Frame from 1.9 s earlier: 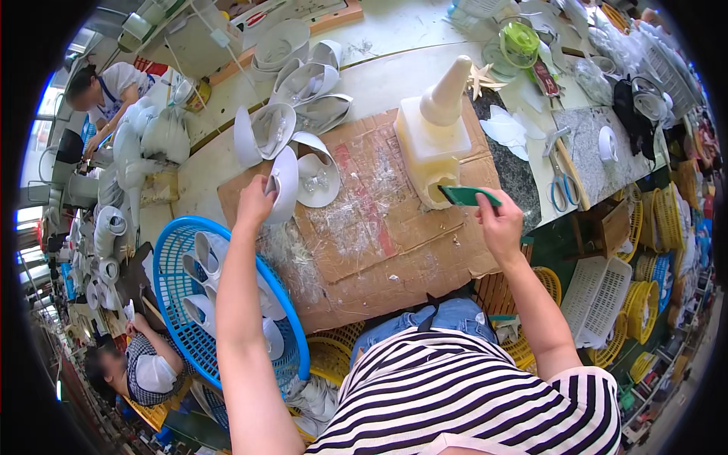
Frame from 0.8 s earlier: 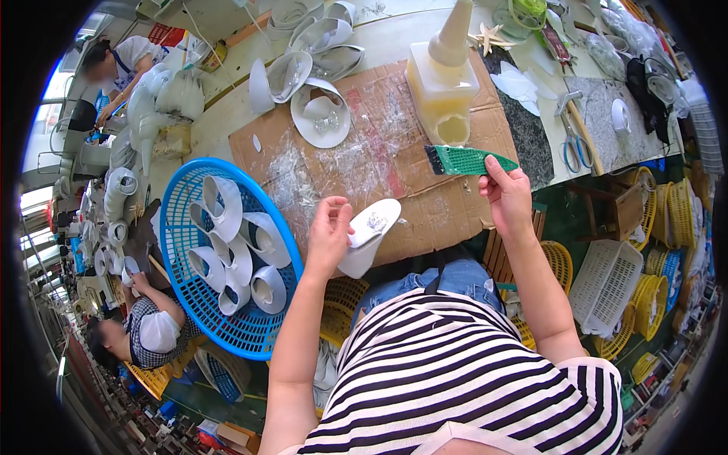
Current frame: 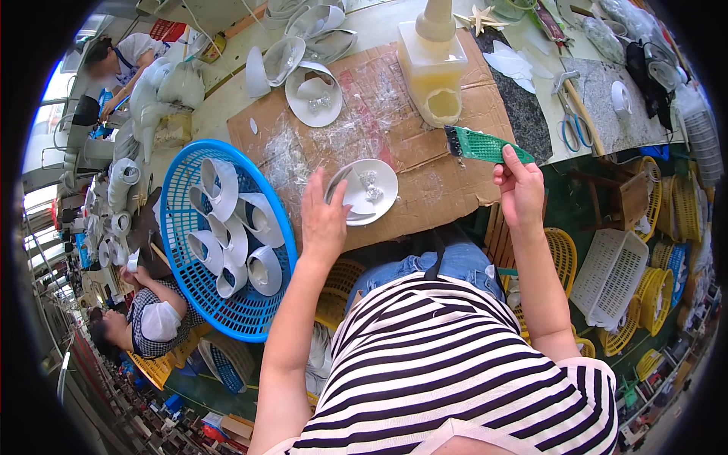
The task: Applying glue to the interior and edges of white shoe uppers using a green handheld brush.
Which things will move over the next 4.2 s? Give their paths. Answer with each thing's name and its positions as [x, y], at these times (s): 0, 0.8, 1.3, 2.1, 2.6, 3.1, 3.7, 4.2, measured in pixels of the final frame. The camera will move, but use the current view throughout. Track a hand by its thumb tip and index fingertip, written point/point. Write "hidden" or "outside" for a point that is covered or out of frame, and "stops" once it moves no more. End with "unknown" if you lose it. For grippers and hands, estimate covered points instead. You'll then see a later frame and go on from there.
green glue brush: [485, 146] [491, 140] [424, 140] [383, 168] [388, 139] [379, 182] [466, 119] [445, 122]
white shoe upper: [362, 191] [358, 181] [379, 184] [358, 151] [362, 154] [327, 142] [355, 140] [364, 128]
left hand: [348, 207]/[346, 191] [357, 207]/[360, 191] [346, 188]/[359, 172] [310, 163]/[347, 144] [331, 173]/[342, 143] [306, 157]/[311, 133] [325, 156]/[344, 135] [328, 149]/[341, 126]
right hand: [510, 147]/[503, 149] [516, 142]/[509, 145] [439, 144]/[434, 141] [419, 174]/[395, 158] [414, 135]/[401, 124] [423, 208]/[398, 190] [483, 126]/[475, 112] [466, 125]/[458, 119]

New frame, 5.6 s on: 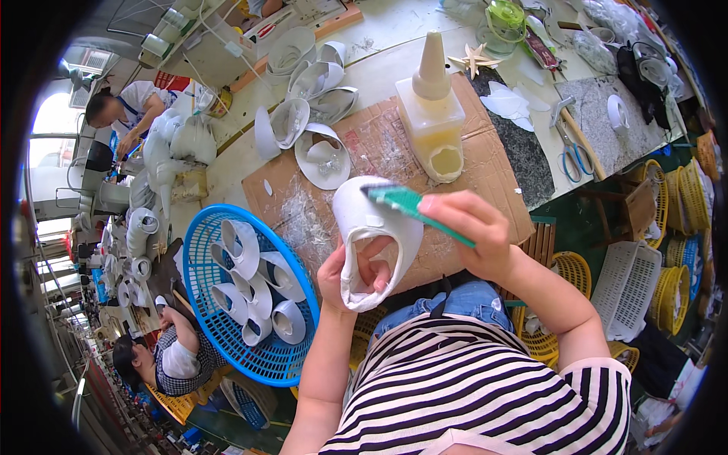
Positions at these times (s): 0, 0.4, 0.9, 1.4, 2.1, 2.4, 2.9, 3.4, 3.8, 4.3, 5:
green glue brush: [409, 205] [467, 162] [451, 194] [457, 179] [451, 181] stops
white shoe upper: [375, 239] [364, 221] [394, 200] [386, 210] [428, 290] [414, 294] [419, 253] [417, 265] [399, 264] [385, 261] [362, 272]
left hand: [340, 245]/[356, 214] [340, 239]/[347, 214] [379, 225]/[383, 216] [368, 242]/[370, 230] [392, 292]/[403, 287] [374, 289]/[386, 285] [357, 292]/[373, 289] [389, 237]/[389, 225] [374, 233]/[379, 221] [385, 246]/[375, 222] [398, 255]/[393, 226]
right hand: [445, 229]/[430, 212] [481, 165]/[473, 158] [467, 185]/[462, 186] [473, 203]/[458, 187] [409, 261]/[408, 255] [395, 259]/[396, 253] [419, 207]/[423, 203] [402, 216]/[399, 208] [397, 218]/[395, 206] [410, 221]/[403, 202] [390, 218]/[397, 210]

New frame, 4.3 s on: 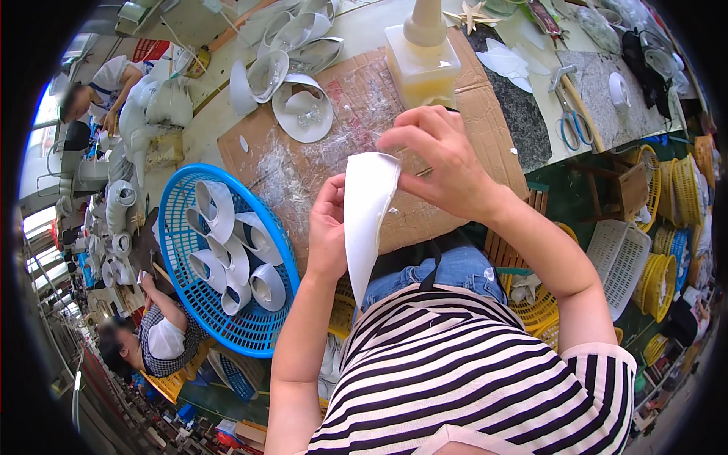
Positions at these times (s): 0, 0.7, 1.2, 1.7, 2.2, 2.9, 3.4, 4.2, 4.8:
green glue brush: [448, 126] [448, 126] [448, 126] [448, 126] [448, 126] [448, 126] [448, 126] [448, 126] [479, 115]
white shoe upper: [369, 216] [343, 229] [332, 212] [356, 189] [438, 177] [333, 183] [311, 209] [329, 167] [343, 178]
left hand: [369, 199]/[359, 173] [384, 210]/[379, 177] [360, 224]/[353, 181] [350, 207]/[348, 186] [385, 178]/[372, 168] [368, 186]/[363, 168] [307, 174]/[328, 154] [332, 210]/[334, 190] [338, 226]/[345, 209]
right hand: [398, 170]/[391, 148] [376, 166]/[384, 158] [383, 148]/[388, 142] [385, 147]/[383, 144] [401, 160]/[393, 144] [377, 178]/[382, 175] [376, 188]/[382, 184] [409, 164]/[413, 166] [483, 126]/[481, 111]

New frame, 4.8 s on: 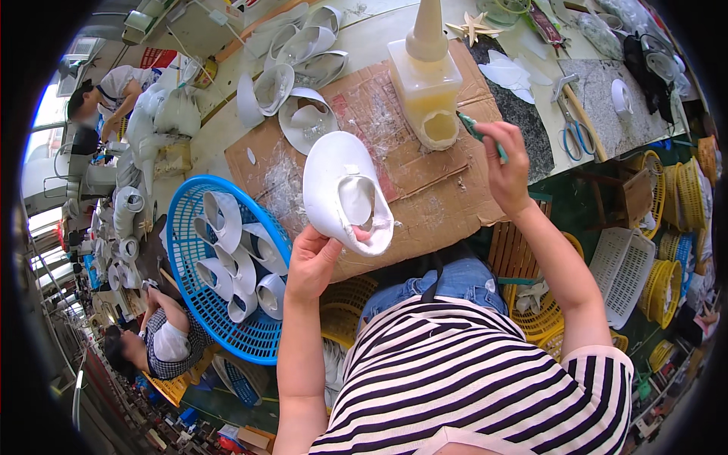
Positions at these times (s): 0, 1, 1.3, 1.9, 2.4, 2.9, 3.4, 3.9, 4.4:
green glue brush: [478, 132] [462, 124] [459, 132] [448, 141] [455, 133] [474, 129] [405, 177] [389, 186] [390, 196]
white shoe upper: [347, 193] [383, 188] [382, 191] [382, 190] [382, 187] [346, 173] [352, 183] [351, 201] [352, 211]
left hand: [342, 240]/[348, 224] [381, 227]/[394, 208] [382, 228]/[396, 208] [382, 228]/[396, 207] [372, 223]/[392, 203] [333, 216]/[324, 174] [356, 215]/[354, 199] [358, 233]/[357, 221] [362, 243]/[360, 233]
right hand: [484, 140]/[482, 125] [473, 117]/[471, 112] [478, 120]/[470, 122] [466, 130]/[459, 132] [475, 123]/[468, 127] [501, 125]/[491, 130] [411, 181]/[407, 173] [394, 195]/[383, 187] [392, 198]/[388, 191]

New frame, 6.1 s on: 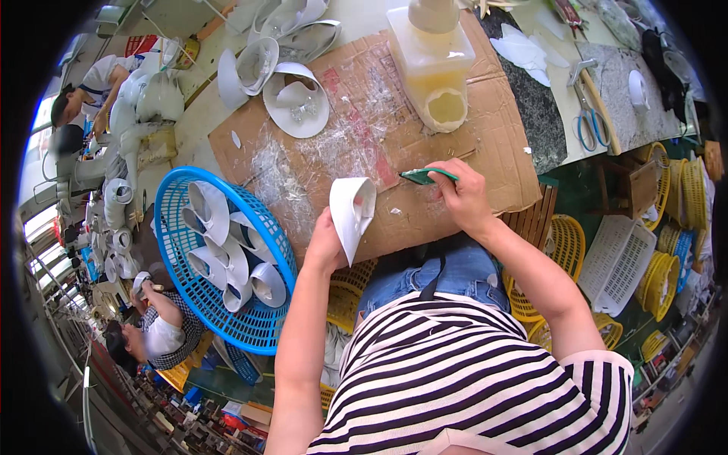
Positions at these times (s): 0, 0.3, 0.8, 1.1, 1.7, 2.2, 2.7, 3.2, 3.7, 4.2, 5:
green glue brush: [425, 175] [429, 165] [416, 160] [406, 170] [468, 123] [440, 137] [399, 174] [483, 113] [448, 133] [385, 183] [412, 193]
white shoe upper: [354, 214] [355, 207] [343, 206] [336, 212] [358, 171] [387, 157] [385, 158] [367, 141] [385, 173] [381, 177] [380, 176]
left hand: [348, 211]/[352, 204] [340, 235]/[345, 241] [345, 249]/[354, 252] [331, 243]/[338, 232] [339, 213]/[316, 192] [370, 190]/[360, 168] [372, 192]/[355, 174] [343, 179]/[320, 155] [366, 196]/[352, 179] [366, 201]/[358, 180] [356, 199]/[352, 178]
right hand: [433, 174]/[430, 170] [441, 174]/[437, 167] [414, 165]/[414, 156] [417, 174]/[411, 164] [472, 130]/[471, 119] [450, 125]/[446, 129] [406, 163]/[404, 162] [492, 113]/[487, 109] [472, 124]/[457, 135] [401, 181]/[399, 172] [424, 197]/[420, 186]

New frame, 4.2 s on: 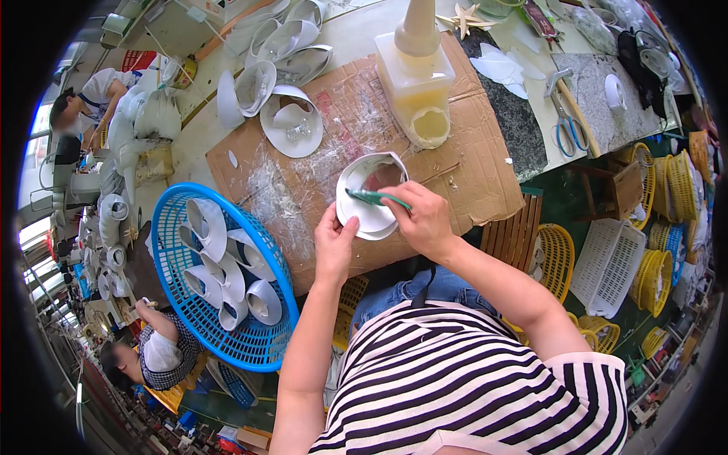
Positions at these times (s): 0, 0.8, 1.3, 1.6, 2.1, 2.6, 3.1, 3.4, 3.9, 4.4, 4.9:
green glue brush: [375, 198] [401, 206] [379, 195] [392, 198] [409, 97] [370, 149] [380, 158] [392, 167] [459, 147] [457, 142] [339, 177]
white shoe upper: [371, 196] [370, 195] [376, 194] [379, 193] [293, 234] [208, 292] [199, 285] [217, 298] stops
white shoe upper: [229, 101] [229, 101] [229, 101] [229, 101] [229, 101] [229, 101] [229, 101] [229, 101] [193, 103] [281, 174] [327, 194]
left hand: [358, 217]/[349, 198] [349, 215]/[344, 197] [351, 213]/[345, 195] [353, 212]/[348, 195] [258, 288]/[241, 280] [224, 325]/[217, 323] [214, 282]/[201, 281] [250, 117]/[243, 109] [198, 110]/[196, 107] [271, 207]/[273, 180] [320, 218]/[320, 184]
right hand: [390, 196]/[388, 187] [413, 210]/[409, 199] [396, 205]/[387, 195] [413, 201]/[406, 195] [440, 86]/[427, 91] [391, 128]/[386, 133] [399, 144]/[394, 149] [414, 152]/[408, 157] [478, 146]/[472, 147] [474, 127]/[466, 134] [364, 160]/[358, 148]

